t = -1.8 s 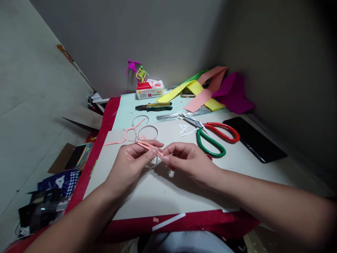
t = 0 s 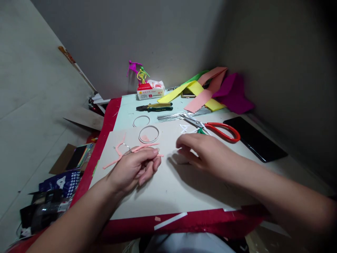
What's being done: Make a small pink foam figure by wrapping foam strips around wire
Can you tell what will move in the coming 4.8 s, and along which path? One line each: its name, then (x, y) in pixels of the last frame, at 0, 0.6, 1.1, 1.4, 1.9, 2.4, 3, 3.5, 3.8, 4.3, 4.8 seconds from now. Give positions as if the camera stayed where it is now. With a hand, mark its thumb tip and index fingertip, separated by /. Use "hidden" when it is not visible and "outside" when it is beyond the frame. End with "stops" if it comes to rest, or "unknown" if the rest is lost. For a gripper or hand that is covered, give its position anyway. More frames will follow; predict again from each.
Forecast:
pink foam-wrapped wire figure: (131, 150) (125, 149) (115, 150) (126, 156) (133, 168) (133, 168) (133, 170) (143, 173) (150, 175) (162, 152) (164, 156)
small red-handled scissors: hidden (200, 164) (185, 144) (170, 164) (174, 165) (174, 164) (174, 163) (186, 148) (182, 146) stops
left hand: (159, 149)/(159, 171) (154, 144)/(153, 160) (144, 138)/(144, 155) (150, 140)/(150, 157) (160, 149)/(155, 166) (160, 149)/(154, 166) (161, 152)/(155, 169) unknown
right hand: (179, 153)/(177, 155) (215, 164)/(212, 168) (189, 154)/(193, 156) (165, 183)/(181, 180) (173, 184)/(183, 184) (169, 181)/(183, 186) (169, 178)/(182, 181) (194, 151)/(198, 155) (189, 148)/(183, 149) (179, 157)/(179, 166) (180, 166)/(182, 172)

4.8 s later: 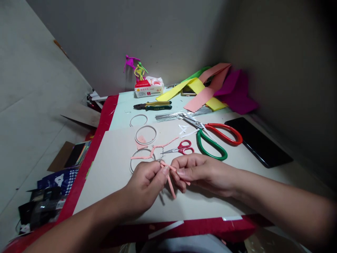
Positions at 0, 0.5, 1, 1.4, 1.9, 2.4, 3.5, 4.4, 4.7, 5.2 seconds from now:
pink foam-wrapped wire figure: (160, 161) (166, 167) (172, 163) (174, 164) stops
small pink foam rectangle: (142, 141) (142, 141) (142, 141) (142, 141) (137, 142) (175, 149) (172, 156) (168, 179) (166, 170) (167, 167)
left hand: (170, 168)/(173, 187) (170, 173)/(161, 191) (177, 173)/(168, 190) (178, 182)/(179, 197) (177, 194)/(174, 206) (174, 173)/(179, 165) (161, 153)/(163, 157) (179, 181)/(176, 198) (177, 172)/(180, 186) (172, 163)/(176, 168)
right hand: (176, 175)/(179, 181) (176, 166)/(176, 169) (179, 150)/(180, 155) (164, 152)/(159, 149) (135, 144)/(138, 144) (172, 142)/(178, 140) (179, 152)/(181, 149) (170, 183)/(165, 175) (175, 168)/(175, 171) (176, 158)/(179, 159)

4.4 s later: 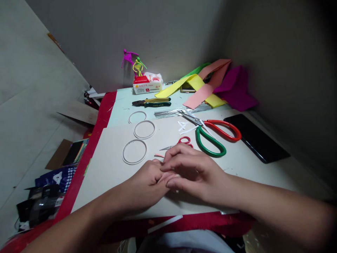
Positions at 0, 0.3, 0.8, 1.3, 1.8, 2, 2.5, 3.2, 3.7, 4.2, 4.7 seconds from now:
small red-handled scissors: (179, 145) (179, 145) (179, 145) (179, 145) (183, 142) (188, 129) (175, 167) (174, 167) (174, 166) (177, 157) (188, 135)
small pink foam rectangle: (167, 175) (165, 166) (166, 163) (158, 157) (155, 157) (153, 155) (151, 154) (152, 156) (152, 157) (152, 157) (154, 159)
left hand: (178, 177)/(175, 193) (176, 167)/(180, 182) (171, 159)/(175, 164) (164, 150)/(169, 165) (161, 148)/(164, 164) (159, 150)/(162, 164) (155, 151)/(159, 162) (155, 155)/(160, 166) (156, 155)/(160, 165) (155, 155)/(160, 166) (157, 157)/(163, 167)
right hand: (170, 179)/(165, 171) (175, 164)/(175, 167) (175, 154)/(178, 155) (187, 137)/(186, 138) (193, 142)/(191, 140) (193, 136)/(193, 138) (172, 186)/(184, 186) (171, 188)/(185, 187) (171, 188)/(186, 188) (171, 171)/(184, 177) (193, 139)/(195, 144)

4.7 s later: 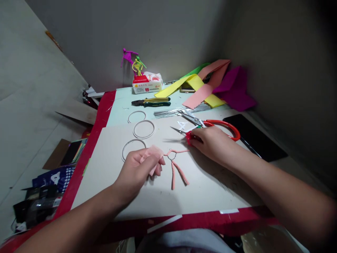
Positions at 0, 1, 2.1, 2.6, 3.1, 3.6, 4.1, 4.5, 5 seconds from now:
small red-handled scissors: (187, 135) (180, 139) stops
small pink foam rectangle: (153, 158) (170, 154) (169, 152) (172, 163) (171, 158) stops
left hand: (157, 156)/(163, 166) (168, 160)/(169, 176) (153, 140)/(169, 161) (165, 159)/(164, 168) (169, 160)/(169, 167) (170, 159)/(170, 166) (167, 156)/(168, 164) (167, 156)/(167, 165) (167, 157)/(162, 166)
right hand: (193, 139)/(194, 144) (177, 150)/(180, 148) (184, 145)/(180, 148) (185, 156)/(176, 159) (186, 156)/(178, 157) (179, 149)/(177, 145) (179, 152)/(178, 151) (182, 152)/(178, 153) (178, 151)/(176, 153)

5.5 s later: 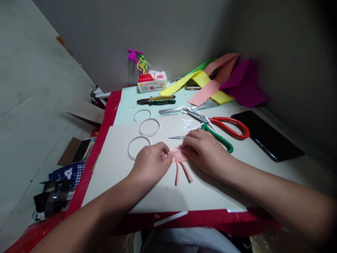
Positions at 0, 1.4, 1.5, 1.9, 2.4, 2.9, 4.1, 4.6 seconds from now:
pink foam-wrapped wire figure: (177, 156) (176, 167) (175, 169) (176, 165) (177, 167) (177, 167) (177, 164) (178, 163)
small pink foam rectangle: (178, 155) (173, 165) (173, 168) (174, 167) (174, 170) (174, 172) (172, 169) (173, 167)
left hand: (171, 154)/(169, 157) (176, 166)/(176, 167) (178, 166)/(179, 175) (180, 164)/(176, 181) (181, 169)/(177, 187) (182, 167)/(180, 185) (179, 163)/(180, 178) (181, 162)/(184, 172)
right hand: (185, 148)/(184, 150) (186, 157)/(183, 160) (186, 158)/(183, 162) (175, 163)/(178, 153) (176, 165)/(179, 156) (176, 164)/(179, 155) (177, 161)/(176, 149) (178, 160)/(189, 151)

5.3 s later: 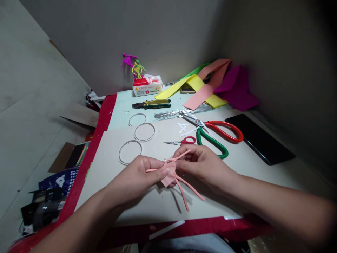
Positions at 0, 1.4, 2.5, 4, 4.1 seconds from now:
pink foam-wrapped wire figure: (172, 172) (171, 166) stops
small pink foam rectangle: (168, 175) (169, 170) (169, 166) stops
left hand: (175, 170)/(178, 182) (173, 165)/(175, 160) (171, 163)/(172, 167) (175, 168)/(176, 167) (174, 169)/(175, 166)

